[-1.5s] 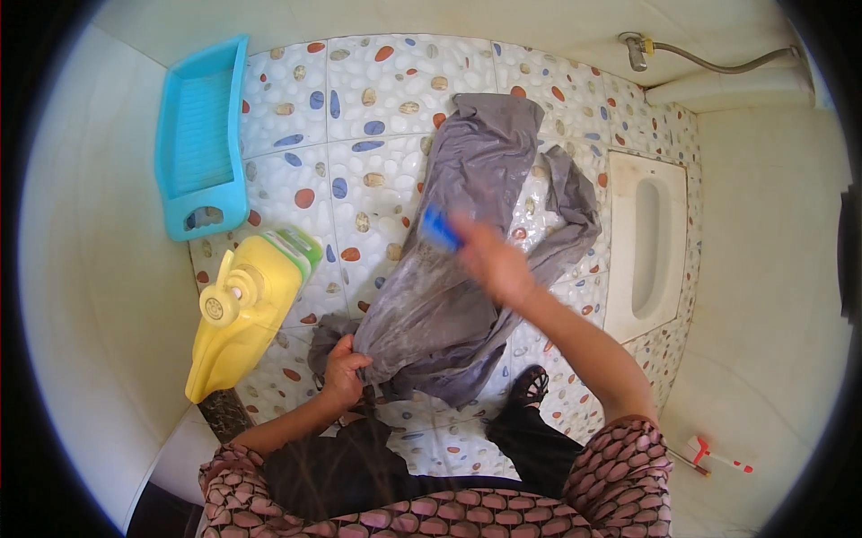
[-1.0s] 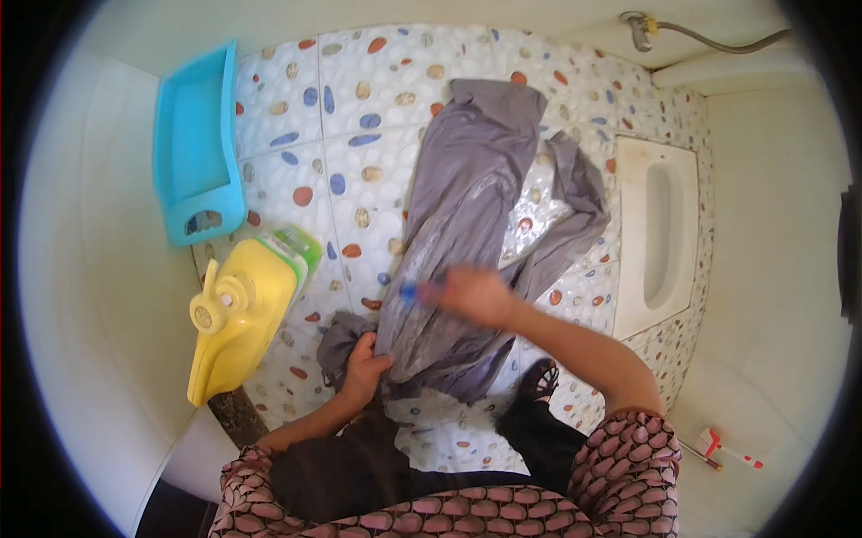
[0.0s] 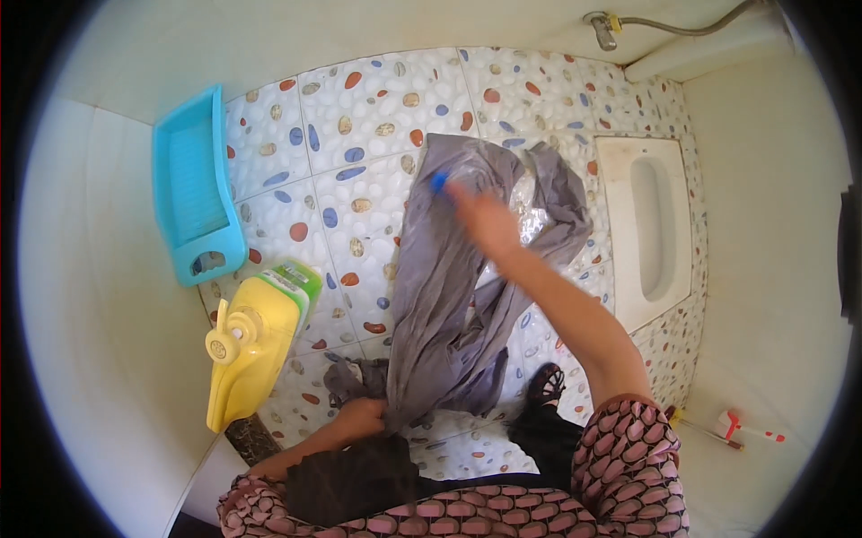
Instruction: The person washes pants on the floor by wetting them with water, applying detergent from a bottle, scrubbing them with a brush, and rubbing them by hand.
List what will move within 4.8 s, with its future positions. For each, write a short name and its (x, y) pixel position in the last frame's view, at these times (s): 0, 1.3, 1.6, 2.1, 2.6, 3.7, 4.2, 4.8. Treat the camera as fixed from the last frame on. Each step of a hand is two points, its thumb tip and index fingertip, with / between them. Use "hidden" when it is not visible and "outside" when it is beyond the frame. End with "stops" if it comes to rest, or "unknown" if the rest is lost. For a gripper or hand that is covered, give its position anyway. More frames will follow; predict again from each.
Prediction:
gray pants: (451, 296) (452, 307) (452, 307) (452, 307) (452, 307) (452, 307) (466, 305) (441, 321)
blue and red scrub brush: (448, 188) (430, 263) (409, 261) (451, 172) (423, 256) (422, 291) (475, 177) (461, 287)
left hand: (388, 420)/(393, 408) (424, 345)/(441, 323) (429, 339)/(442, 324) (434, 342)/(447, 327) (427, 338)/(444, 321) (428, 336)/(443, 321) (429, 331)/(443, 316) (392, 326)/(381, 293)
right hand: (465, 220)/(454, 195) (459, 255)/(434, 238) (439, 261)/(419, 243) (459, 206)/(444, 180) (469, 244)/(441, 227) (453, 283)/(424, 270) (473, 202)/(479, 164) (468, 312)/(461, 279)

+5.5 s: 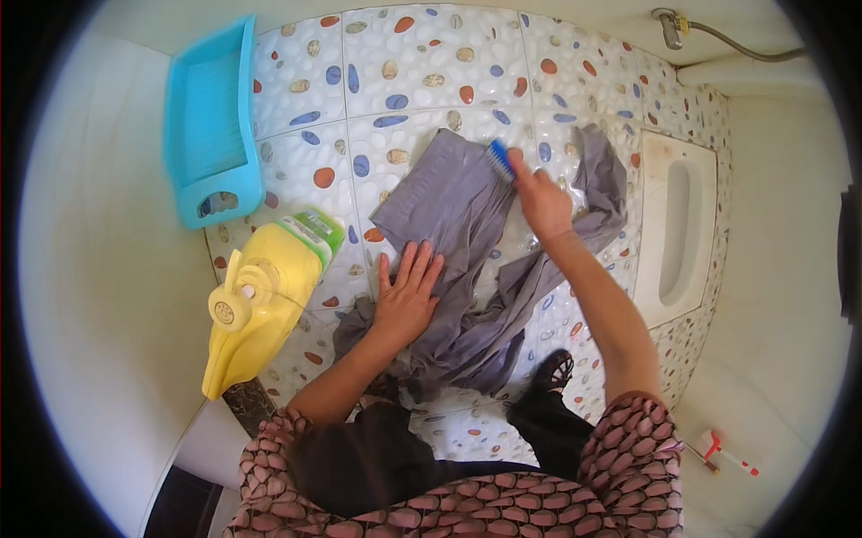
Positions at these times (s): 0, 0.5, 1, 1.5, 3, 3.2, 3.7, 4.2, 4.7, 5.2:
gray pants: (469, 269) (469, 269) (457, 253) (450, 246) (453, 251) (473, 238) (466, 237) (466, 237) (466, 237) (483, 232)
blue and red scrub brush: (505, 164) (469, 199) (590, 50) (480, 134) (471, 182) (575, 127) (492, 159) (417, 266) (502, 127) (579, 225)
left hand: (432, 303)/(436, 262) (424, 317)/(431, 285) (427, 327)/(428, 298) (415, 356)/(420, 327) (396, 266)/(390, 257) (382, 195)/(378, 177) (410, 348)/(418, 311) (413, 344)/(423, 311) (415, 345)/(426, 310) (463, 303)/(471, 260)
right hand: (513, 201)/(500, 174) (492, 231)/(480, 198) (558, 96)/(574, 64) (486, 183)/(475, 158) (495, 205)/(496, 172) (565, 160)/(579, 127) (507, 205)/(489, 178) (457, 255)/(431, 240) (513, 161)/(506, 137) (579, 249)/(588, 227)

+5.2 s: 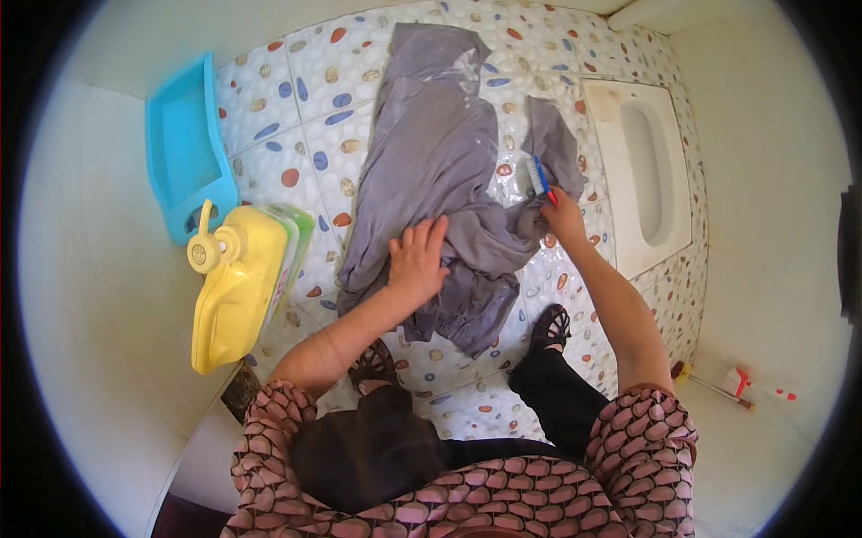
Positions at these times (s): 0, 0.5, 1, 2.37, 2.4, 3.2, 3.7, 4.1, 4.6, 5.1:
gray pants: (444, 199) (478, 201) (459, 153) (459, 153) (459, 153) (459, 153) (499, 145) (484, 158) (421, 162) (477, 191)
blue and red scrub brush: (541, 182) (539, 42) (448, 220) (421, 199) (416, 173) (477, 155) (476, 206) (587, 111) (451, 191) (559, 236)
left hand: (442, 273)/(441, 229) (387, 193)/(385, 175) (413, 324)/(432, 296) (433, 315)/(443, 281) (434, 315)/(444, 282) (438, 305)/(446, 285) (509, 267)/(492, 226) (400, 247)/(396, 194) (333, 246)/(347, 245) (346, 265)/(322, 250)
right hand: (547, 204)/(552, 182) (536, 83)/(540, 53) (480, 209)/(456, 201) (443, 153)/(429, 142) (444, 151)/(429, 139) (489, 183)/(482, 152) (501, 243)/(497, 192) (569, 152)/(564, 130) (455, 219)/(449, 209) (567, 252)/(566, 238)

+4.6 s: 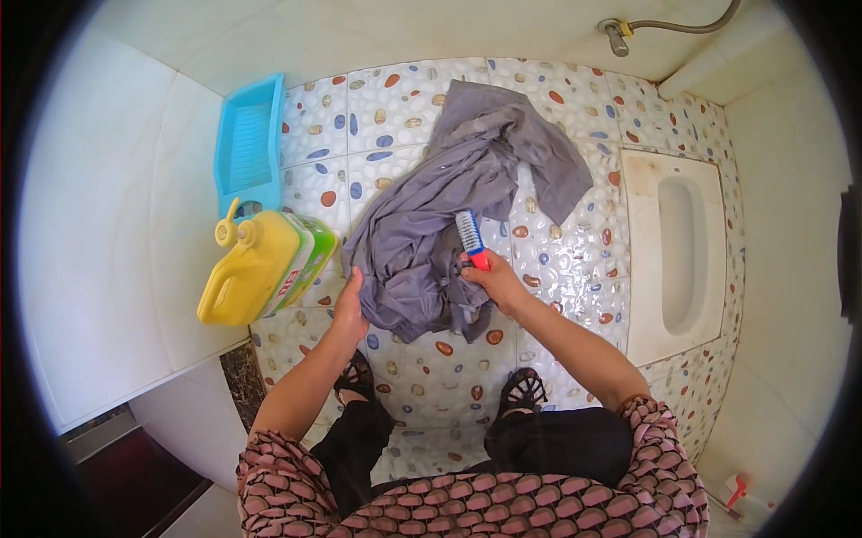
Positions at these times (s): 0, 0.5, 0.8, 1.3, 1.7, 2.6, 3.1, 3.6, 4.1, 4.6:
gray pants: (438, 208) (476, 244) (470, 229) (472, 198) (471, 197) (471, 197) (480, 192) (495, 191) stops
blue and red scrub brush: (473, 242) (573, 306) (506, 260) (468, 251) (462, 268) (465, 207) (503, 213) (468, 172) (420, 230) (468, 189)
left hand: (356, 266)/(373, 269) (364, 286)/(348, 267) (450, 280)/(466, 248) (447, 246)/(459, 224) (437, 363)/(448, 323) (468, 383)/(494, 351) (407, 307)/(408, 271) (469, 344)/(471, 302) (465, 345)/(469, 306) (475, 277)/(469, 245)
right hand: (470, 270)/(468, 259) (576, 325)/(580, 311) (526, 277)/(525, 249) (497, 268)/(484, 250) (496, 259)/(481, 247) (504, 236)/(485, 219) (525, 237)/(508, 215) (490, 214)/(469, 197) (467, 239)/(441, 225) (488, 210)/(481, 187)

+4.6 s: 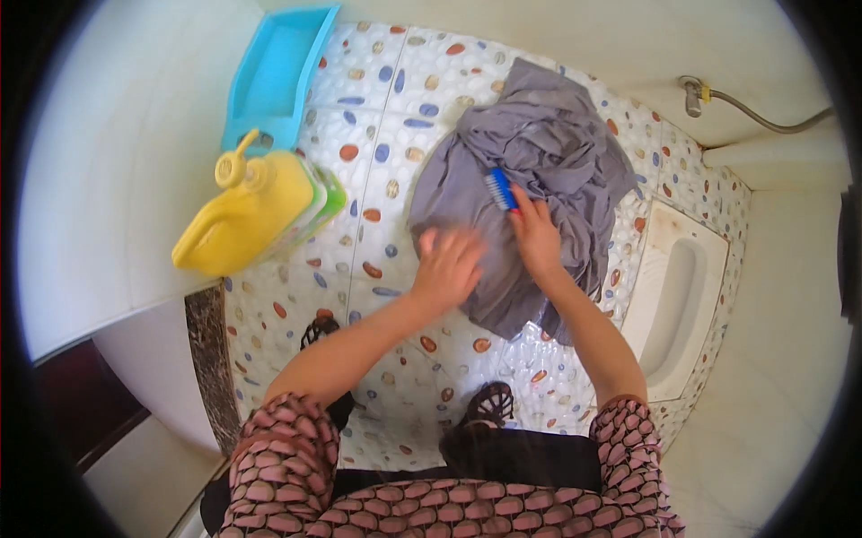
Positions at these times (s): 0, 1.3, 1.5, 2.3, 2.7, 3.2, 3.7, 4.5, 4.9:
blue and red scrub brush: (505, 194) (465, 258) (512, 174) (519, 341) (519, 341) (519, 341) (519, 341) (457, 308) (459, 307)
yellow detergent pump bottle: (259, 211) (259, 211) (259, 211) (286, 240) (354, 347) (360, 334) (355, 357) (265, 226) (265, 226)
left hand: (474, 280)/(478, 245) (465, 318)/(471, 276) (471, 314)/(479, 271) (248, 308)/(229, 290) (337, 386)/(307, 368) (360, 383)/(335, 356) (337, 392)/(309, 369) (241, 372)/(238, 356) (282, 403)/(279, 392)
right hand: (507, 216)/(507, 190) (494, 262)/(474, 242) (520, 202)/(506, 179) (448, 312)/(427, 281) (372, 361)/(363, 305) (382, 318)/(376, 251) (394, 367)/(387, 326) (463, 334)/(463, 292) (468, 330)/(465, 289)

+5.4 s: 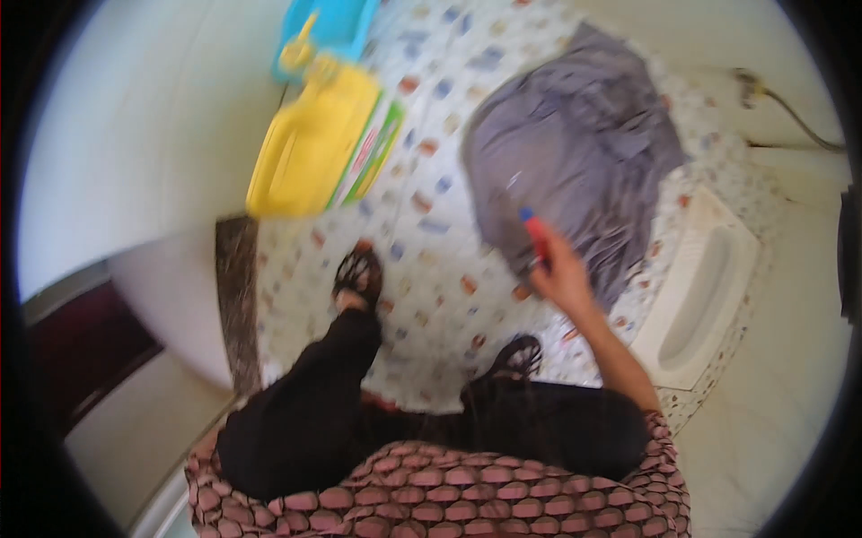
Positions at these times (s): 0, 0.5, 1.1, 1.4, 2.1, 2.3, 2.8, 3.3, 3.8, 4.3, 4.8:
blue and red scrub brush: (537, 239) (553, 238) (526, 225) (520, 235) (554, 131) (504, 221) (552, 120) (497, 194) (510, 135) (532, 197) (563, 149)
left hand: (405, 271)/(408, 248) (327, 314)/(326, 297) (348, 308)/(368, 282) (451, 262)/(490, 247) (478, 293)/(512, 250) stops
right hand: (542, 262)/(542, 222) (544, 237)/(539, 209) (540, 263)/(534, 219) (538, 265)/(530, 224) (559, 182)/(551, 156) (538, 214)/(525, 194) (557, 168)/(547, 145) (530, 197)/(512, 178) (526, 183)/(510, 159) (560, 203)/(545, 182) (565, 200)/(556, 173)

